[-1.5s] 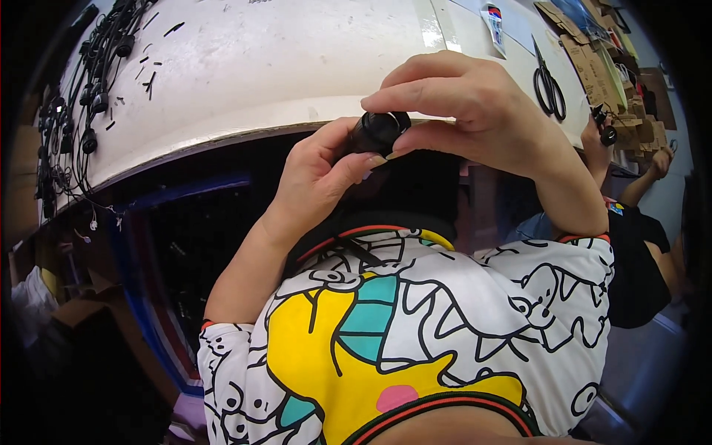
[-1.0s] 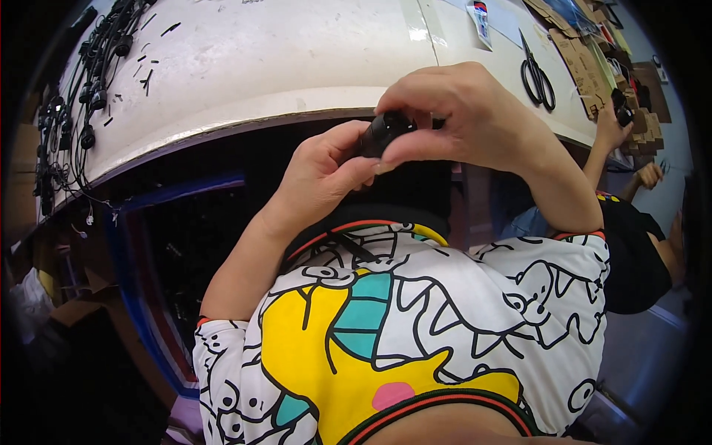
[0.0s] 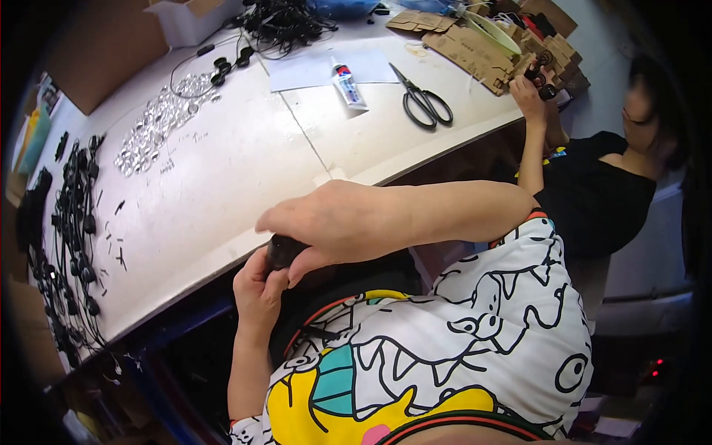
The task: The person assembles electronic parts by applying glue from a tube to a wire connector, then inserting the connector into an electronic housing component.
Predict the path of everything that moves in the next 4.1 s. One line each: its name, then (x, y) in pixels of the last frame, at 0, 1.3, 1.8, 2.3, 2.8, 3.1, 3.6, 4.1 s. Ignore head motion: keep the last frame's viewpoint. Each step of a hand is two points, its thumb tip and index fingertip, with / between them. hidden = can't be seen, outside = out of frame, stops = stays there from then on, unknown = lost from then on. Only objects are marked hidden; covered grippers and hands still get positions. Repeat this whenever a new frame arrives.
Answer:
black gooseneck lamp with cable: (283, 254) (443, 144) (436, 77) (433, 58) stops
left hand: (292, 266)/(287, 253) (217, 219)/(233, 184) (263, 235)/(277, 212) (260, 241)/(267, 222) (75, 250)/(71, 243) (79, 241)/(73, 247) (76, 231)/(69, 234) (82, 218)/(74, 226)
right hand: (293, 270)/(304, 233) (412, 82)/(388, 119) unknown

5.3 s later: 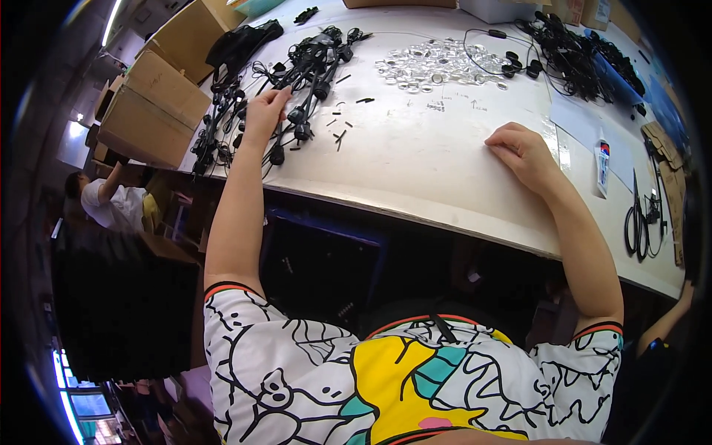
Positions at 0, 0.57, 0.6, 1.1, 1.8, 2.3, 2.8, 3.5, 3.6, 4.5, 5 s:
black gooseneck lamp with LED wire: (281, 96) (258, 102) (260, 102) (190, 64) (433, 214) (419, 245) (407, 230) (396, 250) (406, 230) (451, 262) (456, 268)
left hand: (289, 89)/(291, 101) (262, 103)/(256, 101) (264, 104)/(258, 102) (194, 66)/(194, 66) (390, 249)/(388, 244) (329, 203)/(362, 173) (330, 203)/(346, 164) (388, 216)/(403, 194) (417, 232)/(426, 207) (464, 274)/(468, 251) (447, 255)/(448, 252)
right hand: (497, 149)/(494, 147) (498, 148)/(494, 146) (498, 148)/(494, 145) (499, 150)/(493, 147) (471, 267)/(470, 260) (461, 268)/(462, 272) (470, 270)/(469, 262) (477, 286)/(475, 276) (473, 286)/(470, 269) (460, 252)/(457, 244) (465, 270)/(466, 269)

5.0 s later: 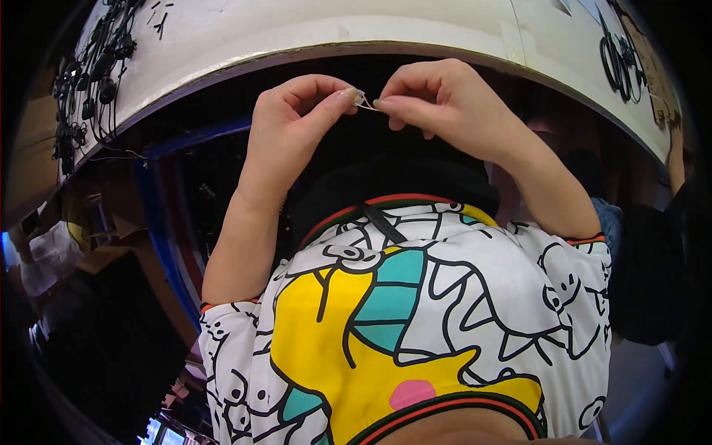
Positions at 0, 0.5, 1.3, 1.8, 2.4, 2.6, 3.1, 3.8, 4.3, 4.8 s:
black gooseneck lamp with LED wire: (373, 111) (384, 125) (392, 116) (396, 97) (397, 110) (401, 102) (365, 79) (317, 53) (366, 75) (364, 116)
white glue tube: (563, 6) (563, 6) (563, 6) (563, 6) (563, 6) (563, 6) (563, 6) outside (470, 19) (445, 57)
left hand: (350, 95)/(352, 92) (363, 124)/(365, 120) (375, 109)/(379, 110) (372, 91)/(375, 98) (376, 108)/(381, 112) (381, 99)/(388, 99) (374, 96)/(371, 60) (376, 54)/(363, 45) (427, 86)/(420, 69) (420, 129)/(408, 118)
right hand: (387, 110)/(390, 109) (394, 118)/(399, 124) (409, 115)/(401, 108) (417, 111)/(415, 98) (410, 116)/(405, 107) (408, 110)/(399, 100) (442, 114)/(444, 106) outside (450, 51)/(442, 28) (430, 60)/(421, 73)

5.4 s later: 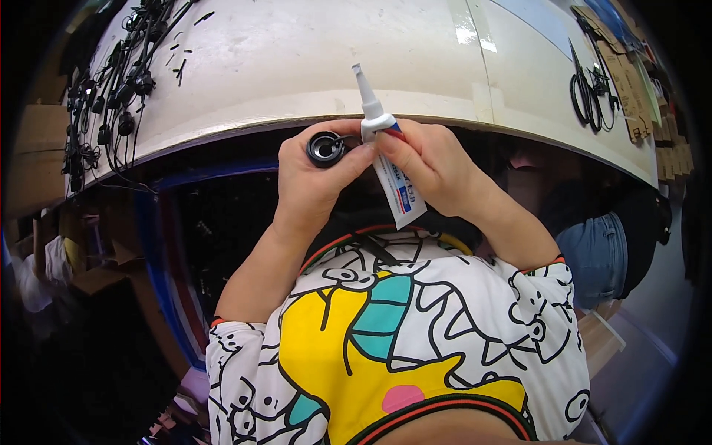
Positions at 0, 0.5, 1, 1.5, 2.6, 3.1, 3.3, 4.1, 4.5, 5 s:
black gooseneck lamp with LED wire: (325, 149) (335, 162) (341, 158) (355, 158) (366, 166) (369, 166) (369, 166) (339, 148) (336, 140) (342, 94)
white glue tube: (390, 165) (398, 175) (407, 170) (517, 170) (454, 207) (464, 215) (471, 215) (499, 53) (508, 30) (509, 24)
left hand: (374, 149)/(371, 129) (382, 168)/(381, 147) (392, 169)/(386, 140) (362, 176)/(370, 141) (394, 178)/(398, 162) (398, 178)/(395, 163) (397, 177)/(395, 164) (360, 175)/(367, 132) (356, 177)/(358, 106) (360, 124)/(346, 52)
right hand: (381, 142)/(384, 148) (383, 156)/(399, 153) (391, 147)/(399, 149) (504, 121)/(477, 134) (423, 169)/(421, 192) (418, 185)/(417, 203) (416, 187)/(417, 205) (495, 30)/(488, 41) (501, 5)/(509, 10) (359, 196)/(341, 162)

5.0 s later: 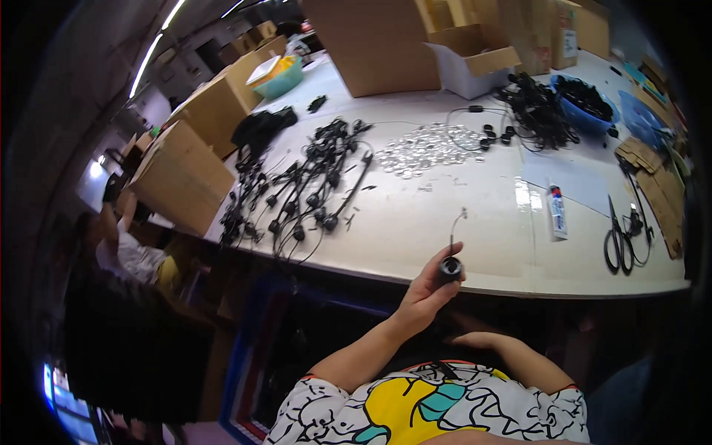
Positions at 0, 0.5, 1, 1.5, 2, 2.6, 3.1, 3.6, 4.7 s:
black gooseneck lamp with LED wire: (451, 269) (463, 280) (471, 292) (439, 265) (413, 274) (443, 272) (431, 266) (430, 261) (445, 293)
clear round lens: hidden hidden hidden (475, 172) (477, 163) (437, 267) (433, 264) (431, 257) (448, 290)
black ring cap: hidden hidden hidden hidden hidden hidden (482, 145) (490, 139) (482, 257)
left hand: (456, 287)/(456, 245) (468, 299)/(466, 255) (479, 309)/(483, 269) (440, 292)/(445, 259) (415, 301)/(427, 271) (451, 292)/(458, 282) (439, 290)/(447, 279) (435, 284)/(448, 279) (457, 300)/(464, 290)
right hand: (446, 341)/(439, 315) (459, 333)/(455, 331) (457, 340)/(453, 338) (483, 303)/(478, 298) (479, 163)/(489, 159) (463, 277)/(459, 265) (497, 163)/(498, 157) (484, 147)/(495, 142) (490, 266)/(480, 245)

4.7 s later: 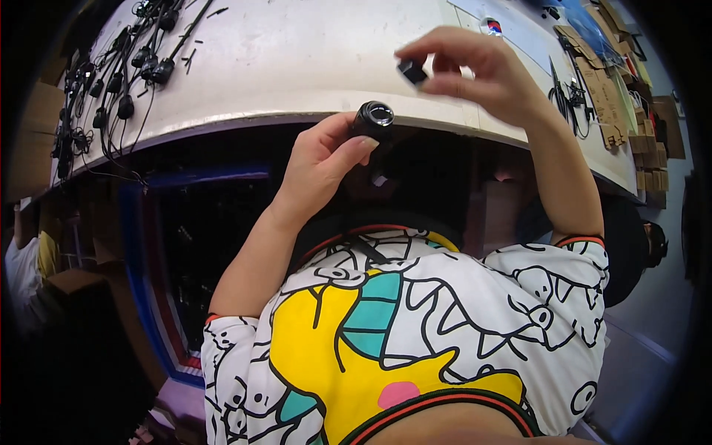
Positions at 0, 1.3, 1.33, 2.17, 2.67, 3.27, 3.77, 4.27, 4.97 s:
black gooseneck lamp with LED wire: (373, 120) (420, 131) (418, 127) (652, 144) (618, 101) (597, 94) (596, 72) stops
black ring cap: (412, 71) (420, 126) (409, 125) hidden hidden hidden hidden hidden hidden
black gooseneck lamp with loose wire: hidden hidden hidden hidden hidden hidden (128, 60) (102, 47) (99, 71)
left hand: (371, 139)/(377, 124) (395, 151)/(395, 131) (392, 152)/(391, 132) (311, 49)/(345, 30) (298, 95)/(318, 72) (171, 89)/(170, 73) (133, 64)/(125, 64) (101, 58)/(100, 64) (149, 24)/(151, 34)
right hand: (423, 85)/(404, 55) (412, 149)/(432, 125) (409, 151)/(432, 128) (646, 105)/(622, 98) unknown

